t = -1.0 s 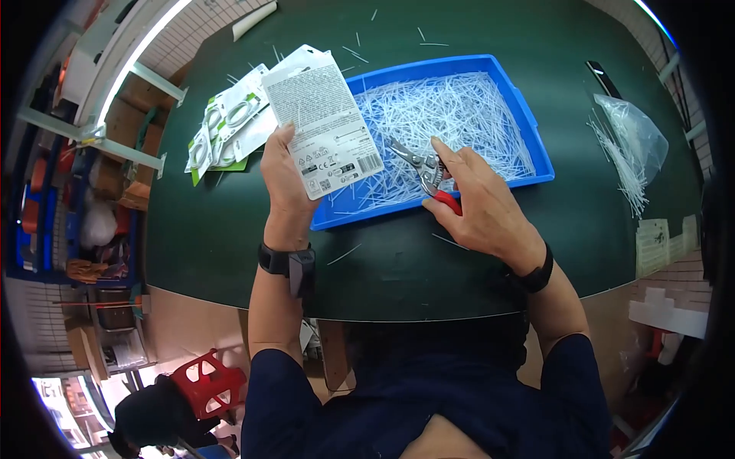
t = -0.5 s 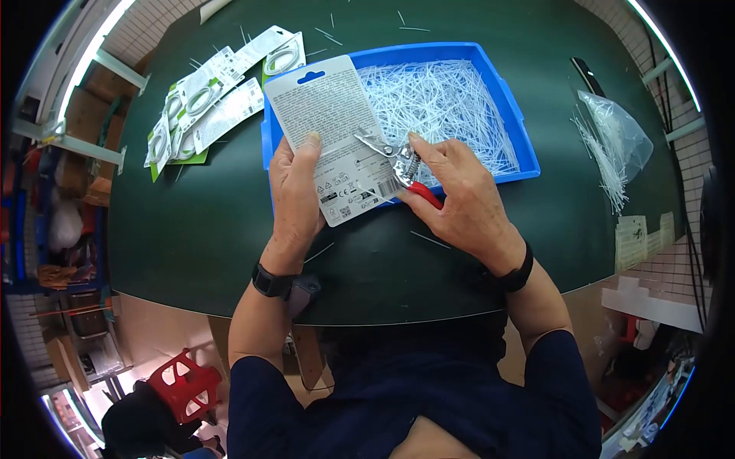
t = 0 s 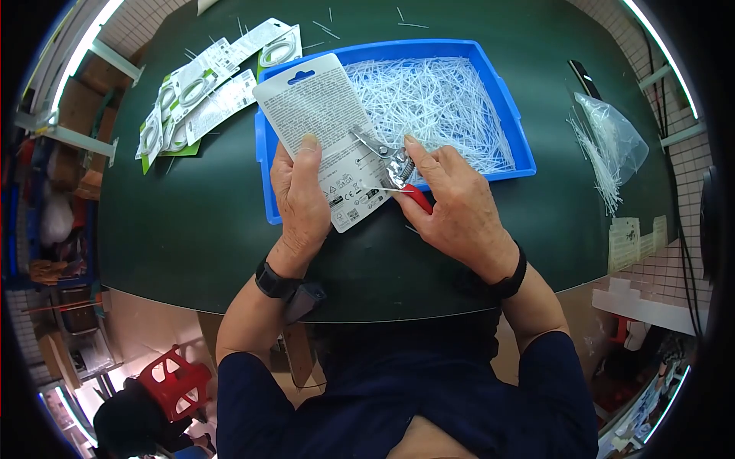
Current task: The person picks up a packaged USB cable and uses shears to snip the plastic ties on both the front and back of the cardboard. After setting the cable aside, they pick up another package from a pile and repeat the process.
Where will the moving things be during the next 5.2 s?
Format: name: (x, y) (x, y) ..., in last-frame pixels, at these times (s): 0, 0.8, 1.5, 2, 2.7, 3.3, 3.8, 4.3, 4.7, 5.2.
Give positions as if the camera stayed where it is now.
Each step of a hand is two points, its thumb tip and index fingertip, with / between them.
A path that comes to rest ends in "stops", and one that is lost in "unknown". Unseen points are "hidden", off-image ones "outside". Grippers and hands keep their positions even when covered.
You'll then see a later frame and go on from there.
green and white USB cable package: (327, 141) (307, 140) (311, 140) (307, 143) (328, 139) (332, 143) (333, 138) (299, 78) (235, 169) (249, 171)
red-handled metal shears: (396, 170) (386, 189) (390, 190) (380, 192) (376, 191) (378, 191) (382, 186) (429, 143) (364, 216) (357, 221)
left hand: (306, 137)/(317, 113) (281, 131)/(293, 113) (287, 132)/(295, 113) (276, 136)/(293, 120) (306, 137)/(311, 110) (313, 139)/(318, 112) (317, 136)/(323, 111) (262, 75)/(287, 66) (233, 98)/(257, 149) (258, 103)/(281, 162)
right hand: (403, 196)/(409, 138) (401, 214)/(389, 163) (408, 217)/(396, 163) (400, 216)/(389, 168) (390, 221)/(384, 162) (393, 216)/(387, 160) (396, 211)/(389, 159) (422, 176)/(435, 115) (383, 245)/(368, 187) (378, 249)/(363, 192)

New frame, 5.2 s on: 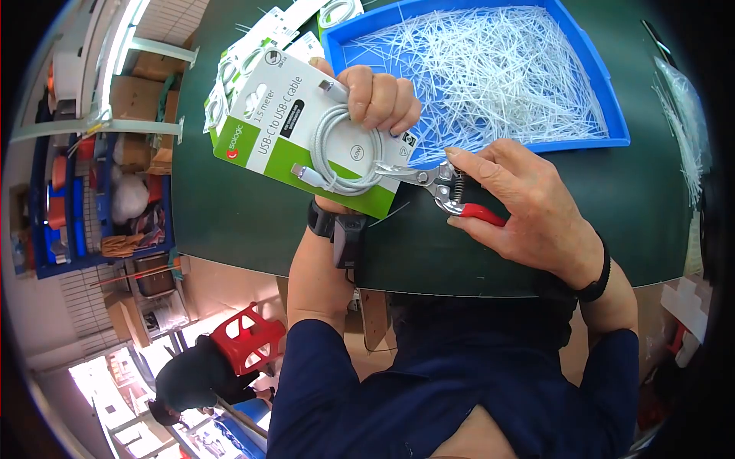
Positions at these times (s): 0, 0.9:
left hand: (317, 59)/(351, 121) (309, 63)/(333, 117)

